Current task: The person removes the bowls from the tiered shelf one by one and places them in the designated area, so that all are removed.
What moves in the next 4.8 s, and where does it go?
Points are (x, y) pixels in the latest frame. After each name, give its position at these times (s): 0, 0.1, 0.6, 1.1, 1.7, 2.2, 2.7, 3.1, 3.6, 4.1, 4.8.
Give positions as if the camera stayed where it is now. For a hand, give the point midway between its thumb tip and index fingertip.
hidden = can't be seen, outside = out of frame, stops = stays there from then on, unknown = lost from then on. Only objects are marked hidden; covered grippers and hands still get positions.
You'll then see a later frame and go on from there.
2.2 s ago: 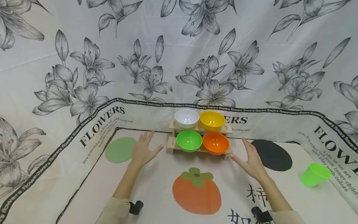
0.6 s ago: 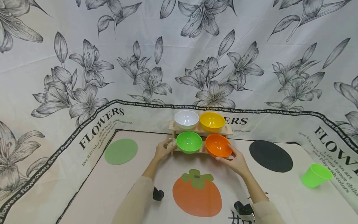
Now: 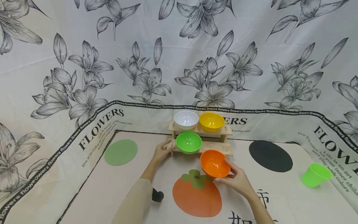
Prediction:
orange bowl: (215, 164) (211, 166) (193, 171) (182, 174) stops
green bowl: (189, 142) (189, 142) (189, 142) (189, 142) (189, 142) (189, 142) (189, 142) (189, 142) (190, 143) (195, 146) (205, 156)
right hand: (225, 167) (222, 169) (204, 172) (193, 174) (196, 171) (209, 152) (205, 143) (199, 143) (200, 143) (205, 148) (216, 157)

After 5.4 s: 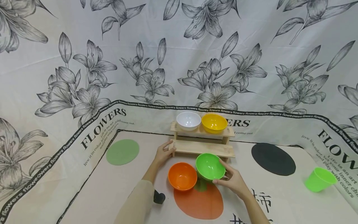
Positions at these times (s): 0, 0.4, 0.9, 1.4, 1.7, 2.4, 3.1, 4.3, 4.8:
green bowl: (210, 167) (211, 172) (212, 178) stops
right hand: (222, 168) (223, 173) (224, 178) (224, 180) (223, 179) (233, 151) (230, 128) (225, 126) (226, 128)

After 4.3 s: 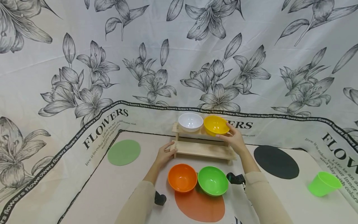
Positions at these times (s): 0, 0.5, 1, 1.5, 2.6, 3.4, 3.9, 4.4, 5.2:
yellow bowl: (216, 126) (218, 128) (219, 133) (224, 139) (238, 157) (242, 170) (245, 176) (247, 182) (246, 185)
right hand: (227, 128) (229, 130) (230, 134) (235, 141) (252, 162) (254, 172) (256, 178) (259, 184) (258, 187)

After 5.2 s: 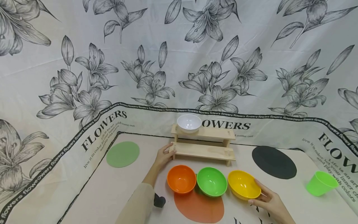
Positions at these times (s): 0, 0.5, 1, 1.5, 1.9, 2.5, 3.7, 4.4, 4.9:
right hand: (256, 187) (254, 187) (253, 186) (255, 171) (247, 155) (231, 138) (212, 129) (204, 127) (201, 127)

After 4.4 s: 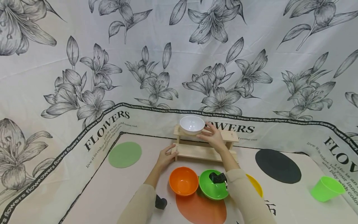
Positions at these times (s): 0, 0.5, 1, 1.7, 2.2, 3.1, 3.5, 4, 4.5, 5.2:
white bowl: (192, 124) (192, 125) (192, 127) (197, 132) (203, 137) (211, 146) (216, 151) (224, 156) (234, 162) (248, 166)
right hand: (208, 128) (205, 129) (205, 130) (209, 134) (215, 140) (224, 150) (228, 154) (236, 160) (247, 165) (261, 169)

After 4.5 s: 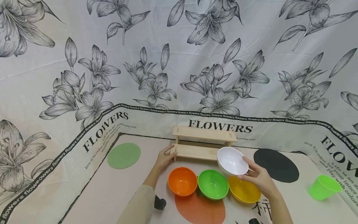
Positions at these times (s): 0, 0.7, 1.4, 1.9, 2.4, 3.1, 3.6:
white bowl: (233, 162) (246, 166) (259, 172) (269, 178) (277, 182) (278, 188) (276, 190)
right hand: (245, 164) (259, 169) (272, 175) (282, 181) (289, 186) (291, 193) (289, 195)

